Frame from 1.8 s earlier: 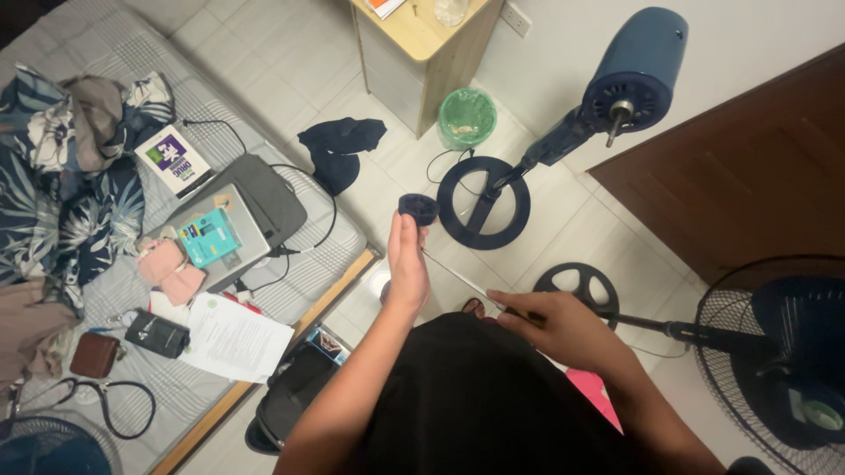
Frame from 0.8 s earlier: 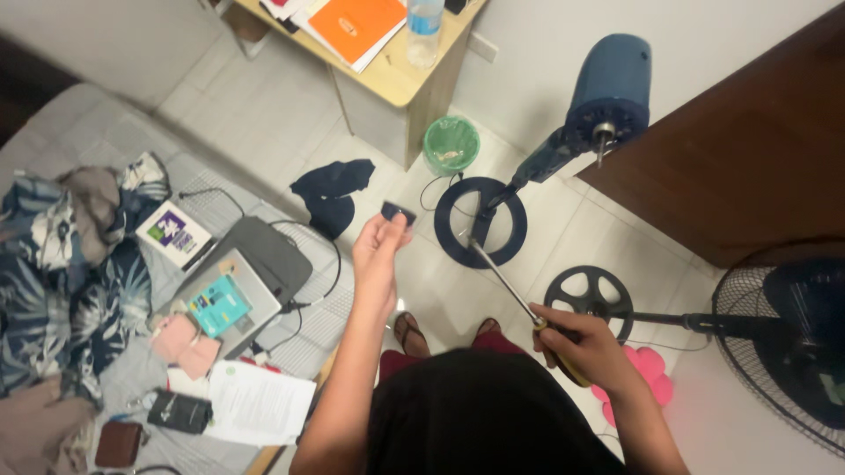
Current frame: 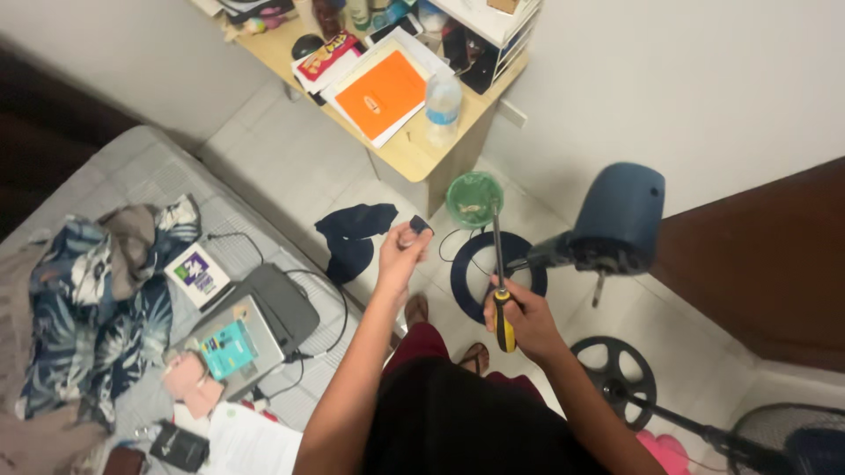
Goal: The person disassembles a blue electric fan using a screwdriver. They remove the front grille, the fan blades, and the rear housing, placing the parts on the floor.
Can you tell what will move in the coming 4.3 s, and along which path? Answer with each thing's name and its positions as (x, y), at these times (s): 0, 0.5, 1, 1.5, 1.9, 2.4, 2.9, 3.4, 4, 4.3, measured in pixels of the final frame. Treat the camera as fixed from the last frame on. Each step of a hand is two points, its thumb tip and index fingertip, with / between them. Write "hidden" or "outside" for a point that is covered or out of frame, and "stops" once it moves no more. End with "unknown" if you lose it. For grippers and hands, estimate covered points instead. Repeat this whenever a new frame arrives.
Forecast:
yellow and black screwdriver: (502, 288) (530, 276) (565, 300) (683, 380) (682, 379) (675, 381) (666, 437) (641, 454) outside outside
small dark round fan knob: (419, 226) (431, 189) (430, 173) (405, 138) stops
blue stand fan without grille or blades: (618, 222) (618, 222) (618, 222) (610, 213) (603, 214) (584, 260) (610, 308) (609, 310) (593, 387) (591, 380)
left hand: (426, 232)/(416, 222) (432, 185)/(422, 164) (445, 198)/(427, 172) (620, 274)/(592, 191) (613, 268)/(602, 200) (563, 309)/(577, 241) (561, 349)/(605, 286) (559, 344)/(611, 288) (520, 403)/(600, 373) (519, 398)/(605, 359)
right hand: (505, 300)/(489, 274) (526, 287)/(522, 266) (558, 314)/(556, 292) (672, 392)/(674, 362) (677, 393)/(672, 366) (669, 394)/(666, 367) (659, 455)/(657, 430) (638, 473)/(635, 449) outside outside

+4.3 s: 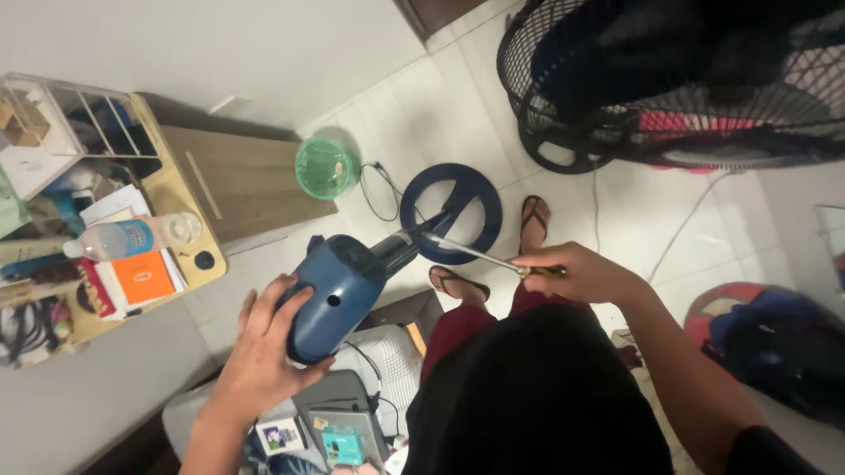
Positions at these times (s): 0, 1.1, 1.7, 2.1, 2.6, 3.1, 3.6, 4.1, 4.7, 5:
yellow and black screwdriver: (512, 268) (466, 249) (437, 266) (434, 265) (418, 260) (440, 249) (433, 238) (435, 236) (431, 230) (438, 229)
blue stand fan without grille or blades: (330, 298) (327, 325) (329, 323) (334, 317) (335, 311) (325, 319) (310, 320) (316, 327) stops
left hand: (327, 364)/(304, 287) (350, 364)/(290, 329) (354, 364)/(295, 328) (356, 358)/(300, 322) (362, 354)/(305, 314) (359, 357)/(304, 320) (360, 348)/(306, 305) (369, 347)/(311, 308) (418, 255)/(412, 241) (405, 243)/(406, 231)
right hand: (528, 285)/(510, 264) (493, 253)/(457, 249) (465, 266)/(433, 267) (459, 265)/(429, 266) (455, 250)/(449, 231) (428, 246)/(448, 245) (442, 234)/(458, 241) (442, 235)/(444, 234) (422, 225)/(433, 231) (421, 223)/(439, 229)

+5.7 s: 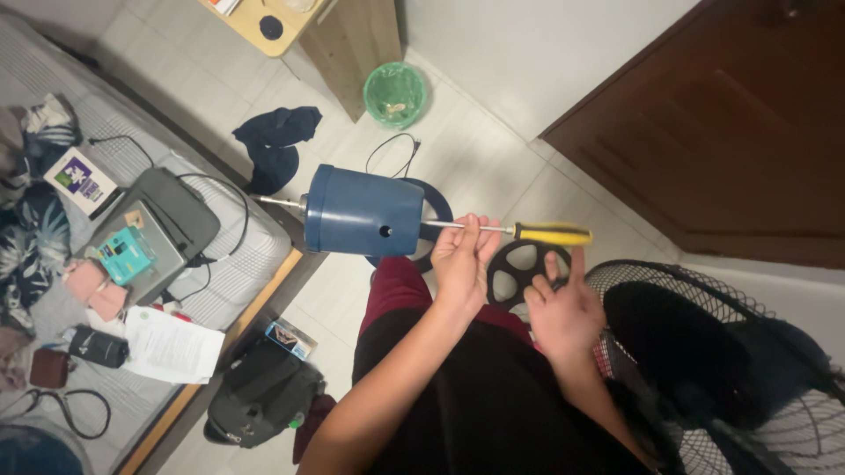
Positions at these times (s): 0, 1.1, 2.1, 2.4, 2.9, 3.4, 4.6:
yellow and black screwdriver: (510, 230) (522, 243) (524, 242) (526, 247) (523, 258) (532, 244) (534, 236)
left hand: (469, 223)/(475, 222) (482, 233)/(485, 233) (486, 233)/(487, 235) (484, 239)/(482, 223) (478, 231)/(483, 234) stops
right hand: (586, 286)/(575, 252) (601, 249)/(598, 223) (595, 234)/(576, 235) (609, 228)/(581, 237) (561, 292)/(579, 266) (593, 238)/(586, 257) (618, 237)/(603, 219)

